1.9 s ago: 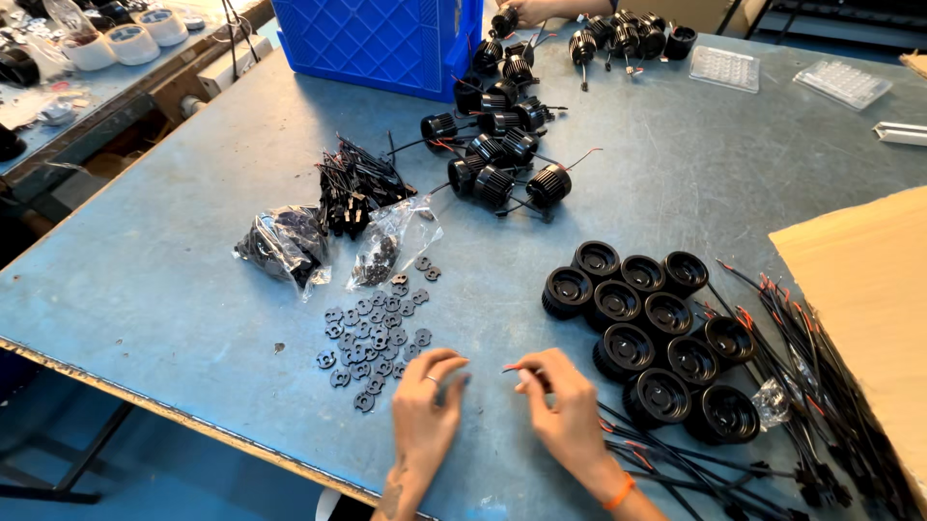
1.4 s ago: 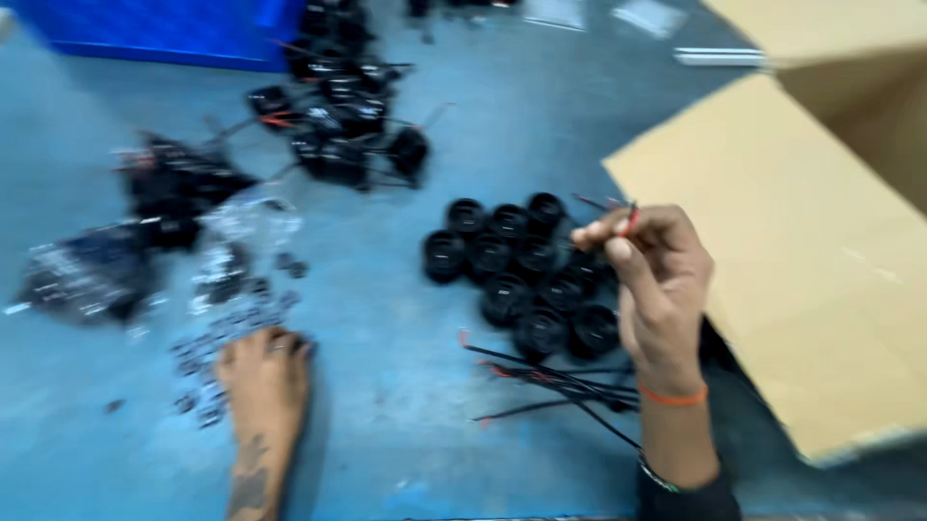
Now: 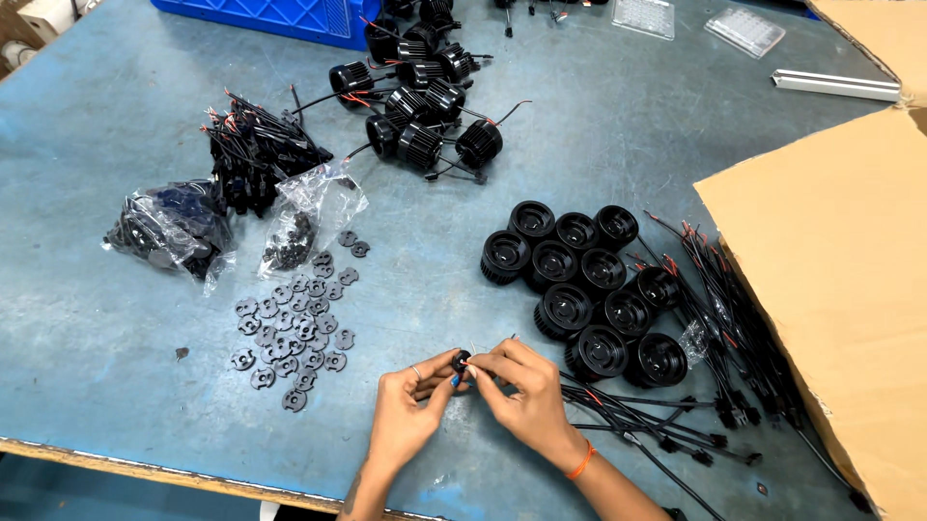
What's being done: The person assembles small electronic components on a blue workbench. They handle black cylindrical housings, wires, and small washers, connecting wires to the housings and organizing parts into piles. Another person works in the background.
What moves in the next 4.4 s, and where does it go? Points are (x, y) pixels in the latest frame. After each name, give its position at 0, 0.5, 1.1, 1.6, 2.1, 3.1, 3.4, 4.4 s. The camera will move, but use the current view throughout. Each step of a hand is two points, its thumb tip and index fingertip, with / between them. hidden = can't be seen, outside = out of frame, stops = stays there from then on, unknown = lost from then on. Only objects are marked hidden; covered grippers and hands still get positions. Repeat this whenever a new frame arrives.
black cable with red wire tip: (603, 412) (596, 410) (593, 409) (585, 410) (596, 404) (525, 407) (522, 407) (461, 364)
flat black notched washer: (461, 360) (461, 363) (466, 368) (464, 368) (469, 361) (467, 352) (462, 351) (367, 326)
left hand: (452, 380)/(457, 350) (453, 377)/(459, 360) (453, 377)/(460, 366) (453, 382)/(447, 362) (446, 368)/(458, 357) (455, 332)/(463, 341) (456, 332)/(461, 343) (360, 316)/(370, 321)
right hand: (475, 369)/(473, 360) (474, 378)/(472, 368) (477, 377)/(473, 368) (479, 379)/(485, 349) (484, 367)/(471, 353) (479, 358)/(473, 349) (477, 361)/(470, 344) (508, 404)/(501, 402)

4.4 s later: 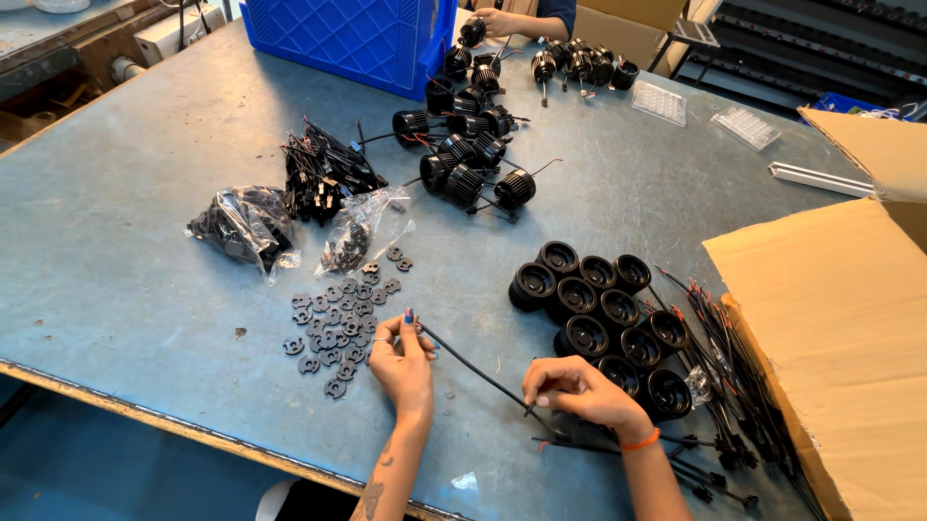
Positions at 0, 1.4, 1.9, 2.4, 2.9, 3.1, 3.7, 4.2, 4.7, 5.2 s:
black cable with red wire tip: (487, 378) hidden hidden (553, 386) stops
clear plastic bag of small black clips: (362, 232) (366, 217) (410, 246) (446, 313) (458, 324) (472, 320) (476, 317) (467, 302) (460, 304) (460, 300)
left hand: (410, 317)/(416, 324) (368, 225)/(376, 195) (395, 253)/(413, 212) (481, 392)/(493, 346) (416, 295)/(417, 280) (439, 289)/(433, 282) (447, 278)/(445, 275) (423, 263)/(423, 246) (408, 308)/(412, 295) (398, 307)/(403, 296)
right hand: (538, 408)/(532, 406) (489, 326)/(481, 308) (431, 286)/(411, 263) (484, 343)/(459, 325) (466, 339)/(451, 318) (442, 334)/(458, 287) (461, 321)/(469, 304) (454, 328)/(464, 295) (441, 315)/(443, 292) (413, 308)/(423, 282)

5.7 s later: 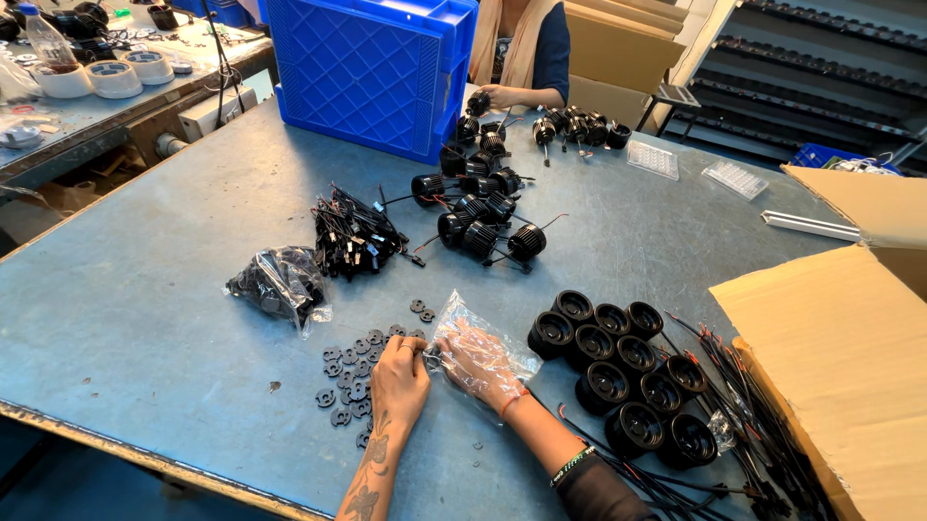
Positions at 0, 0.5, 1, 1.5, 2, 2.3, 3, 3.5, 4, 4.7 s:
clear plastic bag of small black clips: (481, 347) (477, 344) (468, 349) (469, 347) (458, 323) (421, 248) (428, 279) stops
handful of small black clips: hidden (496, 347) (501, 362) (557, 407) (553, 407) (553, 409) (508, 383) (513, 377) (603, 354) (504, 380)
left hand: (417, 354)/(422, 345) (415, 354)/(419, 344) (413, 352)/(419, 340) (477, 410)/(490, 362) (458, 336)/(469, 324) (403, 236)/(412, 227) (473, 363)/(483, 351) (491, 418)/(488, 377) (502, 420)/(510, 404) (459, 381)/(465, 375)
right hand: (442, 348)/(449, 345) (458, 332)/(458, 323) (510, 335)/(501, 343) (575, 387)/(565, 385) (574, 389)/(555, 373) (572, 386)/(554, 376) (517, 351)/(506, 368) (520, 347)/(510, 362) (608, 322)/(601, 344) (527, 350)/(494, 352)

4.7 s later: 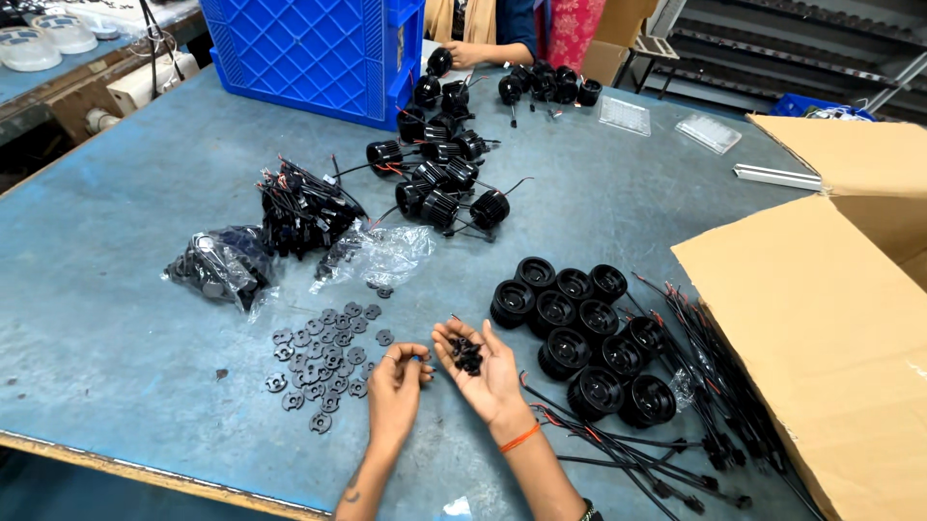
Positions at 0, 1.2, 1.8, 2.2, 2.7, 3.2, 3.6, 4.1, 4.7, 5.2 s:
handful of small black clips: (465, 355) (448, 368) (436, 376) stops
left hand: (418, 359)/(424, 352) (411, 380)/(424, 358) (407, 435)/(403, 416) (412, 441)/(405, 435) (443, 401)/(439, 389) (409, 395)/(409, 384) (407, 392)/(405, 381) (375, 307)/(376, 299) (427, 357)/(440, 352) (429, 357)/(438, 353)
right hand: (488, 322)/(454, 326) (482, 319)/(432, 333) (460, 338)/(455, 334) (471, 392)/(461, 373) (468, 381)/(464, 375) (458, 379)/(455, 371) (454, 388)/(448, 381) (474, 350)/(470, 345) (491, 324)/(479, 325) (450, 356)/(447, 345)

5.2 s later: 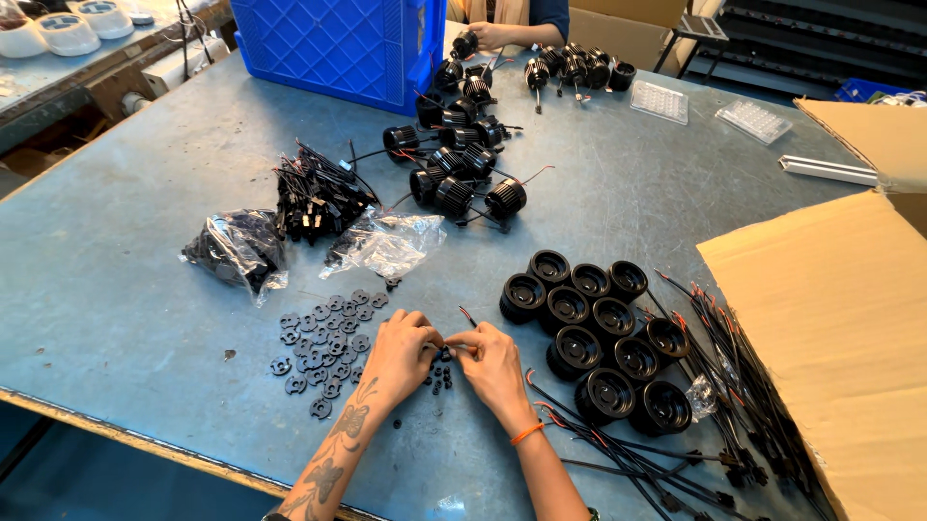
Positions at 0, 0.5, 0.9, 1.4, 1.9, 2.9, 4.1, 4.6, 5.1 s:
clear plastic bag of small black clips: (384, 243) (384, 243) (384, 243) (384, 243) (380, 245) (357, 229) (376, 242) stops
left hand: (430, 350)/(440, 346) (435, 351)/(440, 347) (462, 331)/(465, 325) (376, 336)/(378, 321) (334, 344)/(334, 329) (324, 347)/(323, 334) (256, 349)/(272, 337) (309, 347)/(319, 341) (408, 384)/(408, 377)
right hand: (451, 349)/(449, 339) (451, 354)/(452, 348) (487, 325)/(473, 326) (478, 352)/(477, 347) (426, 270)/(419, 265) (402, 235)/(389, 221) (451, 351)/(435, 338) (444, 378)/(434, 364) (447, 378)/(441, 366)

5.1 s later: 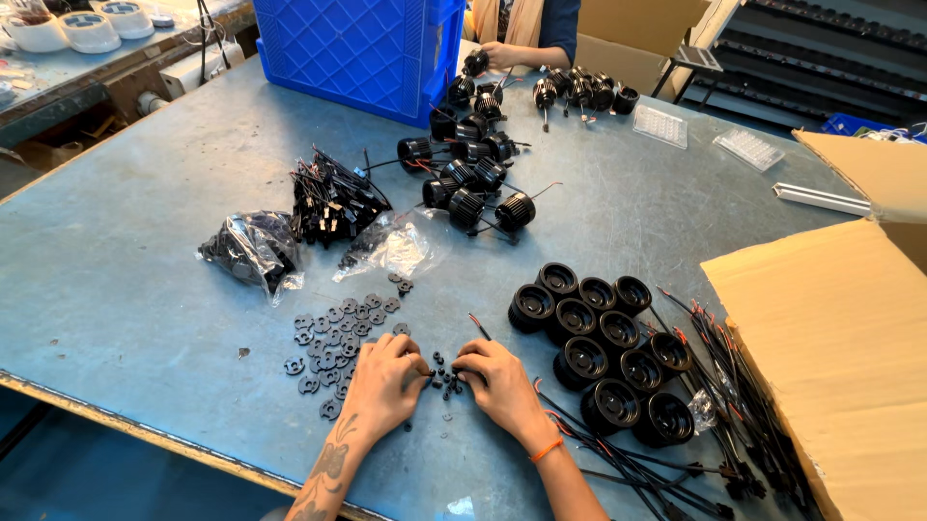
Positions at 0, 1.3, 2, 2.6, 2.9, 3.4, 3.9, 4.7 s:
left hand: (423, 382)/(424, 375) (445, 362)/(446, 353) (436, 367)/(434, 360) (398, 362)/(406, 348) (425, 396)/(432, 375) (430, 385)/(431, 373) (429, 383)/(428, 383) (426, 388)/(426, 376)
right hand: (461, 377)/(456, 365) (461, 363)/(456, 349) (455, 374)/(452, 362) (447, 394)/(441, 379) (444, 394)/(440, 381) (449, 378)/(444, 370) (448, 388)/(439, 375) (456, 375)/(445, 364)

